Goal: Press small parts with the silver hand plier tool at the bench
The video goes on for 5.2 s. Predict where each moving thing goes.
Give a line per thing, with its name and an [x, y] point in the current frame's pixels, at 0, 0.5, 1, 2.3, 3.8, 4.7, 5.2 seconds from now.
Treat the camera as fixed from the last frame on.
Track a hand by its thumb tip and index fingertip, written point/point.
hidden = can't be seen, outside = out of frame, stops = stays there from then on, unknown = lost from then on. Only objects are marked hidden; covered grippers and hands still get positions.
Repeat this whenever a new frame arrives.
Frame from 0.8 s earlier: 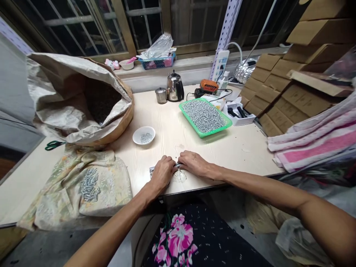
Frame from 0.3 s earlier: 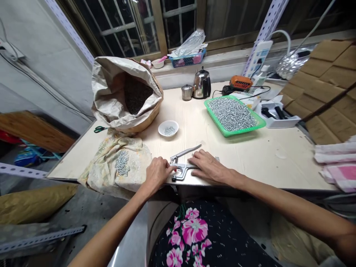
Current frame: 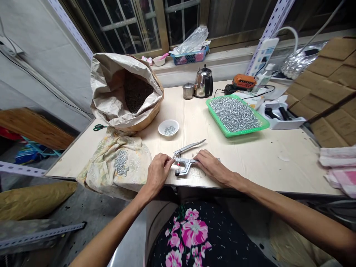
silver hand plier tool: [186, 161] [196, 151] [190, 165] [180, 161] [182, 164] [183, 164] [194, 161]
small metal pin: [174, 160] [174, 144] hidden hidden hidden hidden hidden
small metal pin: hidden hidden hidden [169, 164] [175, 168] hidden hidden
left hand: [172, 160]/[171, 164] [174, 145]/[174, 146] [123, 159]/[125, 161] [171, 166]/[171, 167] [177, 171]/[177, 172] [184, 167]/[179, 161] [193, 168]/[194, 154]
right hand: [196, 162]/[194, 164] [208, 155]/[204, 156] [200, 167]/[198, 167] [192, 161]/[191, 165] [190, 163]/[191, 166] [192, 166]/[193, 158] [198, 168]/[198, 159]

